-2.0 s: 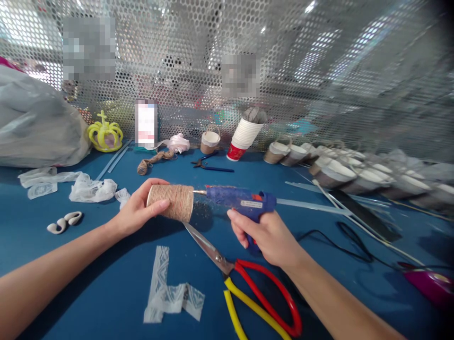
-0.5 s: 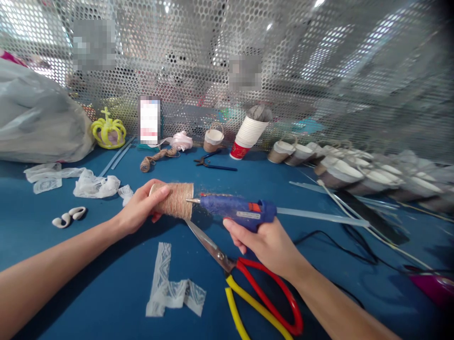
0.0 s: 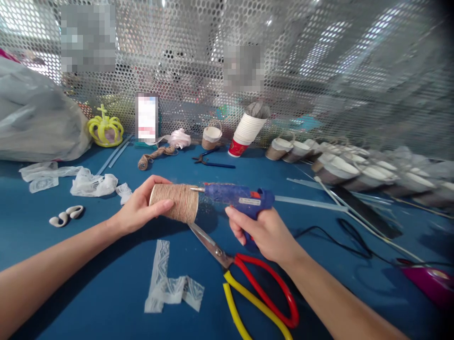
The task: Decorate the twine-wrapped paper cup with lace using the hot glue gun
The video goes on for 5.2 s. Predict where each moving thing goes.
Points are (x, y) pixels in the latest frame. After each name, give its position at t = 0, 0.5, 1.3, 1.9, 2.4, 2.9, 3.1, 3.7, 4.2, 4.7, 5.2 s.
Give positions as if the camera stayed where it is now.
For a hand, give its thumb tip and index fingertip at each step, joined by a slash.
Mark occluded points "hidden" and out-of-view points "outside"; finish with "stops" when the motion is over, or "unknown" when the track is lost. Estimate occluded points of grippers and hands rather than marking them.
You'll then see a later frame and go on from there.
twine-wrapped paper cup: (176, 202) (174, 199) (177, 204) (175, 197) (179, 204) (171, 182) (173, 185) (177, 187) stops
blue hot glue gun: (240, 198) (241, 202) (241, 195) (241, 201) (247, 193) (241, 191) (235, 193) (234, 190) (244, 201) stops
white lace strip: (169, 286) (169, 286) (169, 286) (169, 286) (169, 286) (169, 286) (169, 286) (169, 286) (180, 286) (171, 250) (169, 217)
red and yellow handled scissors: (238, 272) (238, 272) (238, 272) (238, 272) (238, 272) (238, 272) (238, 272) (238, 272) (243, 280) (251, 271) (251, 271)
left hand: (174, 200)/(169, 188) (172, 195)/(168, 186) (173, 202)/(170, 190) (172, 198)/(166, 184) (176, 213)/(171, 187) (173, 198)/(167, 177) (178, 199)/(168, 178) (164, 217)/(151, 207) (188, 295)/(181, 290) (195, 242)/(177, 241) (171, 224)/(160, 226)
right hand: (224, 208)/(239, 231) (225, 211)/(241, 235) (227, 205)/(240, 230) (227, 212)/(244, 238) (229, 201)/(242, 226) (230, 198)/(234, 202) (228, 196)/(230, 202) (236, 188)/(243, 195) (220, 260)/(224, 258) (193, 230)/(184, 227) (191, 212)/(198, 212)

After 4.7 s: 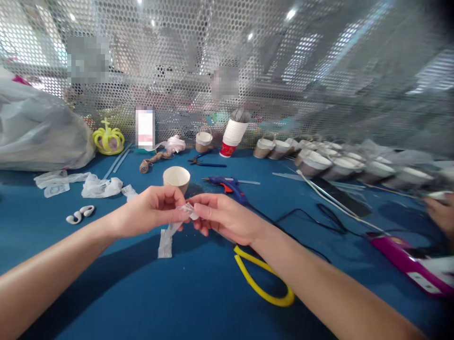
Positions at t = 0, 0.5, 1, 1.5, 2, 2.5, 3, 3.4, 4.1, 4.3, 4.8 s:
twine-wrapped paper cup: (177, 180) (177, 180) (177, 180) (177, 180) (177, 180) (176, 183) (176, 184) (176, 184) (183, 216) (190, 222) (193, 232)
white lace strip: (176, 224) (172, 204) (171, 193) (170, 190) (170, 189) (169, 188) (168, 188) (169, 188) (177, 198) (180, 202) (183, 210)
left hand: (194, 213)/(180, 216) (175, 208)/(165, 212) (169, 196)/(161, 199) (166, 192)/(161, 194) (166, 189)/(161, 191) (165, 186)/(159, 189) (165, 184)/(158, 187) (165, 184)/(158, 187) (171, 197)/(162, 198) (170, 201)/(162, 206) (173, 213)/(162, 215)
right hand: (191, 205)/(185, 209) (190, 198)/(195, 199) (191, 186)/(193, 189) (191, 183)/(194, 186) (192, 184)/(194, 187) (188, 183)/(190, 187) (188, 184)/(191, 187) (188, 184)/(191, 183) (201, 200)/(200, 203) (207, 202)/(206, 204) (211, 205)/(211, 209)

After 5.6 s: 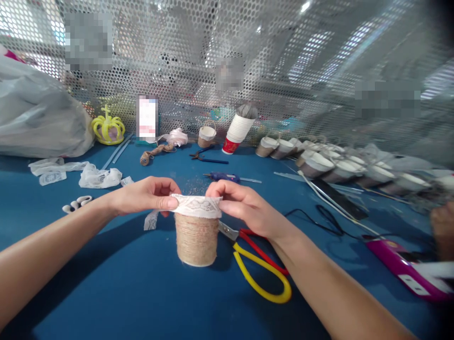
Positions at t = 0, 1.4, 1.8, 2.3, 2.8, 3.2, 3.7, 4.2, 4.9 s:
twine-wrapped paper cup: (197, 230) (191, 223) (192, 219) (194, 221) (191, 223) (188, 215) (197, 202) (185, 200) (178, 192)
white lace strip: (188, 205) (191, 203) (193, 202) (196, 204) (193, 199) (189, 201) (197, 200) (201, 213) (184, 220)
left hand: (183, 205)/(180, 203) (191, 200)/(191, 201) (194, 203)/(187, 201) (193, 200)/(190, 201) (185, 191)/(195, 203) (195, 204)/(185, 198) (195, 204)/(182, 212) (194, 199)/(188, 183) (187, 212)/(181, 185)
right hand: (217, 203)/(215, 205) (203, 198)/(202, 191) (199, 202)/(198, 195) (212, 186)/(202, 189) (216, 190)/(205, 189) (200, 212)/(205, 217) (202, 202)/(208, 208) (200, 203)/(202, 205) (229, 184)/(232, 187)

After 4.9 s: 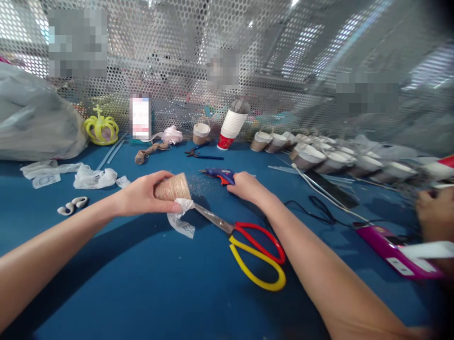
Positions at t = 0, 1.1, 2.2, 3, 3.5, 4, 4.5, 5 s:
twine-wrapped paper cup: (172, 189) (164, 187) (162, 187) (164, 190) (161, 189) (162, 187) (166, 190) (167, 187)
blue hot glue gun: (222, 176) (229, 188) (228, 187) (228, 180) (229, 183) (230, 181) (228, 178) (231, 177)
white lace strip: (179, 216) (167, 212) (166, 211) (167, 210) (167, 204) (167, 204) (170, 210) (167, 212)
left hand: (182, 208)/(176, 183) (170, 201)/(167, 184) (169, 199)/(169, 187) (170, 203)/(169, 189) (168, 192)/(167, 187) (169, 194)/(167, 185) (174, 201)/(171, 188) (175, 204)/(170, 179)
right hand: (224, 180)/(227, 182) (219, 204)/(231, 213) (218, 202)/(240, 216) (218, 195)/(237, 212) (217, 198)/(234, 213) (218, 196)/(233, 212) (217, 193)/(242, 215) (220, 192)/(246, 215)

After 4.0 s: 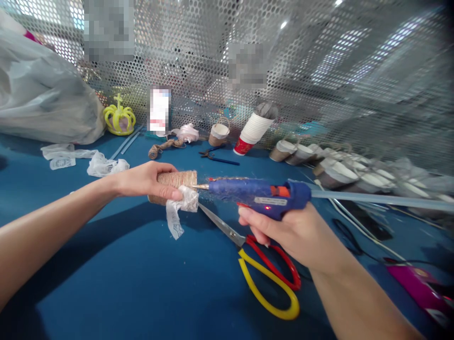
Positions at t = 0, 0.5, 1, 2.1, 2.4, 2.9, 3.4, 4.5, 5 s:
twine-wrapped paper cup: (175, 187) (180, 190) (181, 188) (181, 187) (182, 189) (183, 188) (182, 186) (184, 189) (185, 189)
left hand: (184, 196)/(180, 185) (188, 205)/(184, 189) (188, 208)/(184, 179) (186, 207)/(184, 177) (189, 210)/(186, 180) (188, 210)/(186, 178) (185, 207)/(186, 177) (189, 208)/(189, 184) (191, 206)/(190, 187)
right hand: (238, 207)/(253, 227) (238, 203)/(263, 232) (241, 203)/(269, 234) (243, 203)/(268, 233) (240, 203)/(265, 234) (243, 200)/(254, 221) (243, 203)/(256, 225) (238, 201)/(245, 222) (235, 205)/(241, 226)

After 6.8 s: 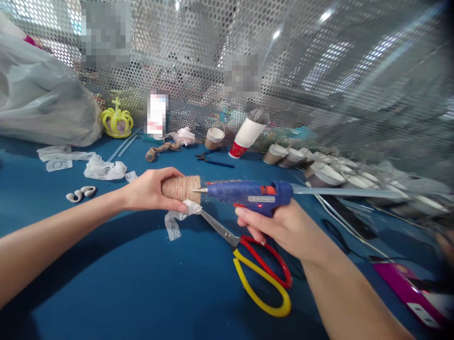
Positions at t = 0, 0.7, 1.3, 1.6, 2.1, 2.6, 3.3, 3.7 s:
twine-wrapped paper cup: (181, 190) (178, 182) (182, 185) (184, 185) (183, 185) (193, 179) (203, 184) (193, 199)
blue hot glue gun: (250, 195) (251, 193) (241, 174) (225, 184) hidden hidden (241, 192) (241, 192)
white lace strip: (178, 214) (179, 206) (182, 208) (183, 208) (186, 207) (199, 207) (192, 185) (192, 186)
left hand: (186, 209)/(183, 182) (186, 195)/(182, 181) (189, 199)/(184, 182) (190, 198)/(184, 182) (192, 195)/(187, 181) (191, 190)/(198, 185) (187, 184)/(180, 186) (182, 176)/(172, 179)
right hand: (234, 207)/(244, 226) (235, 207)/(241, 224) (234, 178)/(239, 190) (224, 186)/(235, 195) (202, 199)/(199, 191) (213, 184)/(211, 183) (217, 189)/(223, 194) (210, 204)/(216, 210)

